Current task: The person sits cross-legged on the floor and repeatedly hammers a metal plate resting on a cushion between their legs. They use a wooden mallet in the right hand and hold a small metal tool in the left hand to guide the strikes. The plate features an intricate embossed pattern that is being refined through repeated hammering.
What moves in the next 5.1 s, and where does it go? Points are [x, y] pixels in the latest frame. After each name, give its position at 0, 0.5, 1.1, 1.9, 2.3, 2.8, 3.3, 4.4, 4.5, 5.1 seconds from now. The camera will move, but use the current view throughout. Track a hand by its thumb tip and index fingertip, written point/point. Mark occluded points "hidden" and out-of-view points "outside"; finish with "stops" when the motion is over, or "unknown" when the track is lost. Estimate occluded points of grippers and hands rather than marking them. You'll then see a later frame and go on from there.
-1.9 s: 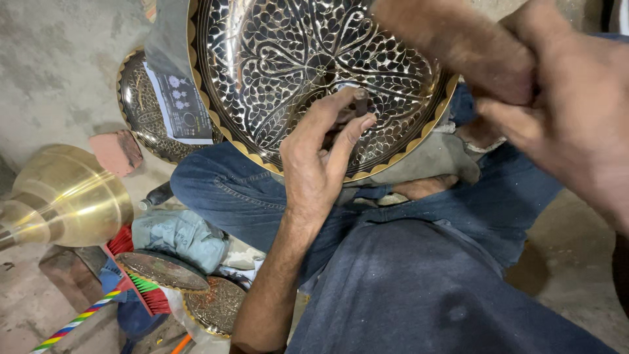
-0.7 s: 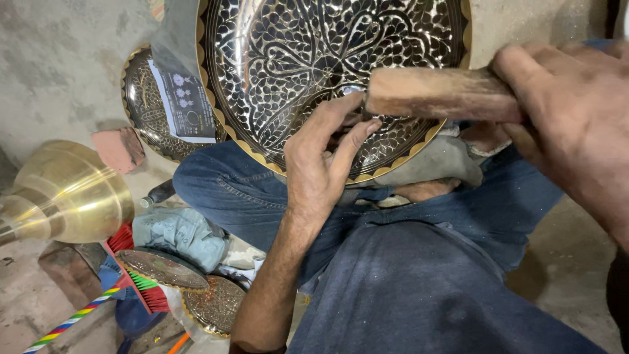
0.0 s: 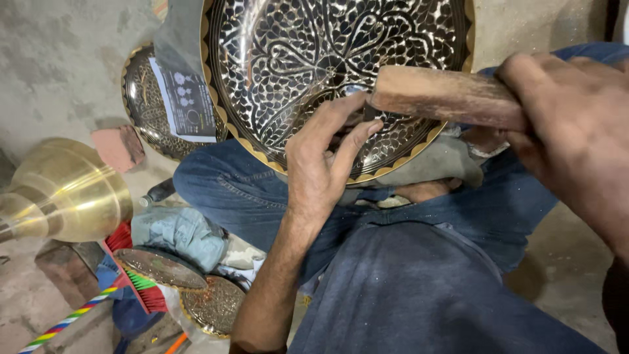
large engraved black and brass plate: [336, 61] [336, 61] [336, 61] [336, 61] [338, 66] [361, 50] [380, 49] [367, 56] stops
wooden block mallet: [454, 97] [456, 91] [452, 99] [471, 74] [470, 132] [546, 47] [513, 81] [459, 30] [452, 67] [450, 55]
small metal chisel: [369, 111] [369, 110] [370, 112] [367, 113] [370, 142] [363, 118] [361, 105] [371, 92] [368, 101] [366, 96]
left hand: [370, 126]/[362, 97] [370, 126]/[364, 97] [370, 128]/[363, 99] [368, 133]/[359, 104] [358, 153]/[353, 127] [364, 120]/[358, 105] [370, 122]/[356, 94] [377, 111]/[360, 85] [375, 113]/[360, 87] [375, 116]/[359, 89]
right hand: [501, 123]/[511, 73] [500, 126]/[505, 78] [500, 129]/[512, 76] [489, 127]/[507, 77] [516, 152]/[519, 113] [486, 108]/[514, 73] [507, 132]/[540, 79] [505, 90]/[504, 36] [510, 91]/[510, 36] [499, 97]/[505, 53]

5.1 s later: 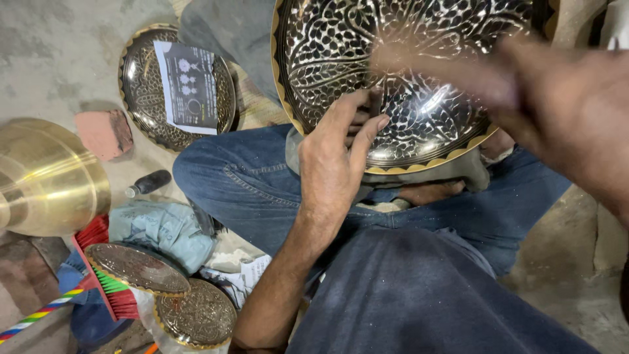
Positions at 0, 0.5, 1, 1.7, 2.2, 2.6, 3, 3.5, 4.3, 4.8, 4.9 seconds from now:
large engraved black and brass plate: [401, 54] [401, 54] [401, 54] [401, 54] [401, 54] [401, 54] [401, 54] [401, 54] [386, 26] [385, 29] [383, 30]
wooden block mallet: [452, 71] [462, 65] [460, 55] [465, 93] [476, 87] [464, 107] [474, 108] [481, 97] [572, 15] [561, 16] [535, 26]
small metal chisel: [374, 101] [376, 105] [377, 103] [386, 111] [386, 108] [382, 116] [385, 112] [386, 112] [375, 96] [385, 92] [383, 93]
left hand: [381, 121]/[368, 94] [380, 121]/[368, 96] [385, 124]/[369, 97] [393, 125]/[379, 99] [391, 126]/[377, 98] [388, 127]/[376, 97] [387, 128]/[376, 99] [385, 131]/[377, 101] [385, 115]/[372, 93] [393, 109]/[379, 84] [393, 111]/[377, 87]
right hand: [495, 113]/[503, 74] [512, 104]/[521, 50] [502, 116]/[510, 78] [519, 123]/[527, 84] [519, 129]/[527, 78] [518, 140]/[525, 97] [520, 146]/[531, 102] [520, 151]/[528, 111] [510, 60]/[550, 21] [508, 65]/[551, 38] [515, 74]/[558, 46]

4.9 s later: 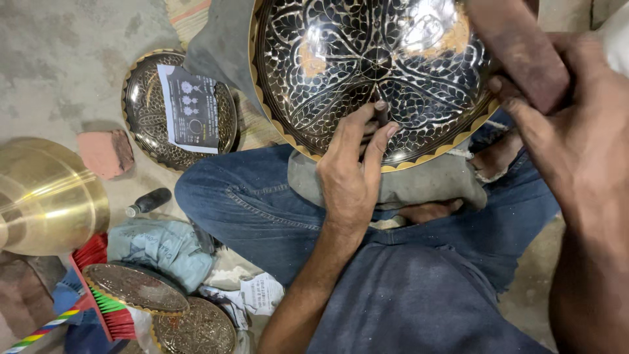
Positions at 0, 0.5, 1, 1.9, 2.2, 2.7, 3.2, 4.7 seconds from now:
wooden block mallet: [523, 49] [451, 98] [451, 100] [450, 102] [466, 53] [450, 116] [446, 127] [471, 90]
left hand: [390, 130]/[374, 106] [388, 132]/[375, 110] [379, 131]/[365, 110] [375, 134]/[362, 108] [372, 134]/[365, 108] [373, 136]/[364, 109] stops
right hand: [506, 94]/[546, 68] [513, 131]/[499, 71] [502, 115]/[505, 58] [504, 128]/[505, 70] [508, 126]/[507, 78] [492, 133]/[496, 86] [498, 152]/[502, 108] [506, 154]/[503, 130]

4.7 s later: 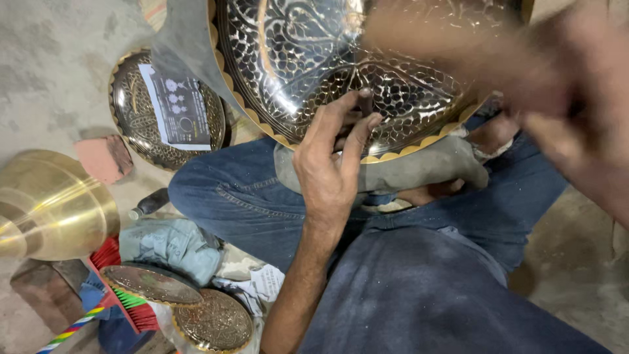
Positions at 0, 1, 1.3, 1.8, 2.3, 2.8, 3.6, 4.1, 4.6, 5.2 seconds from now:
wooden block mallet: [470, 57] [485, 55] [448, 104] [453, 102] [456, 84] [455, 107] [454, 95] [433, 86] [429, 87] [442, 73]
small metal chisel: [365, 102] [365, 104] [364, 112] [369, 108] [373, 103] [366, 106] [355, 111] [360, 109] [359, 111] [363, 102]
left hand: [367, 122]/[357, 94] [364, 122]/[355, 95] [363, 123]/[357, 95] [365, 125]/[357, 93] [370, 124]/[361, 93] [373, 124]/[364, 94] [358, 125]/[348, 96] [370, 121]/[358, 105] [372, 119]/[362, 107] [377, 117]/[359, 96]
right hand: [511, 123]/[506, 98] [506, 124]/[515, 91] [498, 135]/[514, 79] [501, 138]/[513, 91] [502, 137]/[514, 94] [507, 140]/[510, 99] [510, 138]/[513, 85] [483, 123]/[495, 74] [483, 121]/[493, 75] [505, 102]/[503, 59]

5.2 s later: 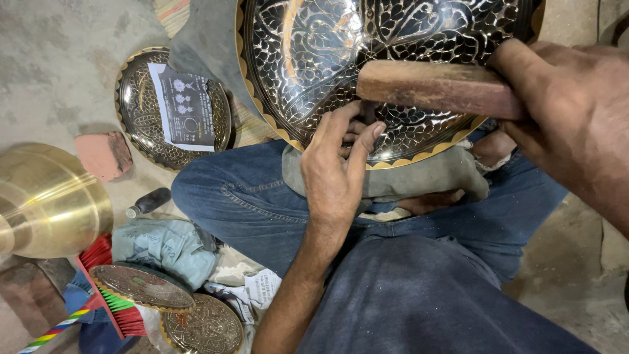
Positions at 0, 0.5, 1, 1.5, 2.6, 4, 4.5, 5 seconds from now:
wooden block mallet: [444, 88] [437, 72] [445, 103] [438, 98] [470, 68] [460, 82] [469, 112] [519, 58]
right hand: [504, 119]/[503, 78] [490, 123]/[503, 82] [501, 129]/[508, 93] [495, 131]/[513, 102] [500, 126]/[519, 57] [511, 127]/[518, 90] [503, 137]/[506, 90] [507, 134]/[514, 89]

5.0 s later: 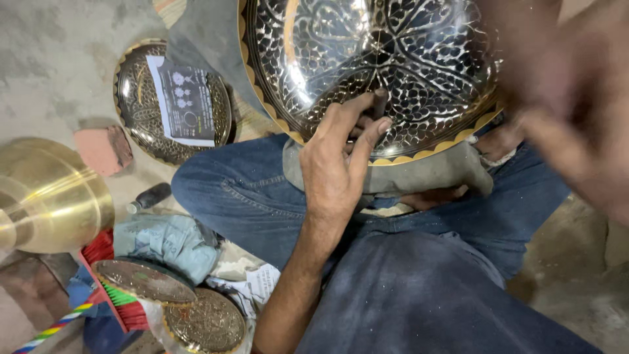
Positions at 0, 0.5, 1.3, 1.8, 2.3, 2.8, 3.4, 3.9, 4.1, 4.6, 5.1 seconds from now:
wooden block mallet: [526, 49] [459, 95] [478, 91] [508, 64] [489, 72] [473, 103] [479, 84] [479, 95] [476, 94] [490, 56] [494, 65]
small metal chisel: [378, 103] [379, 105] [382, 109] [392, 101] [391, 100] [395, 114] [392, 103] [393, 109] [393, 107] [395, 99] [396, 101]
left hand: [385, 124]/[372, 95] [384, 126]/[372, 98] [382, 127]/[374, 97] [400, 122]/[387, 95] stops
right hand: [511, 127]/[520, 81] [509, 150]/[514, 107] [509, 141]/[531, 89] [467, 121]/[504, 105] [461, 120]/[505, 87] [514, 141]/[521, 89] [525, 119]/[537, 79] [523, 124]/[524, 76] [522, 123]/[528, 74] [529, 110]/[545, 72] [530, 127]/[532, 78]

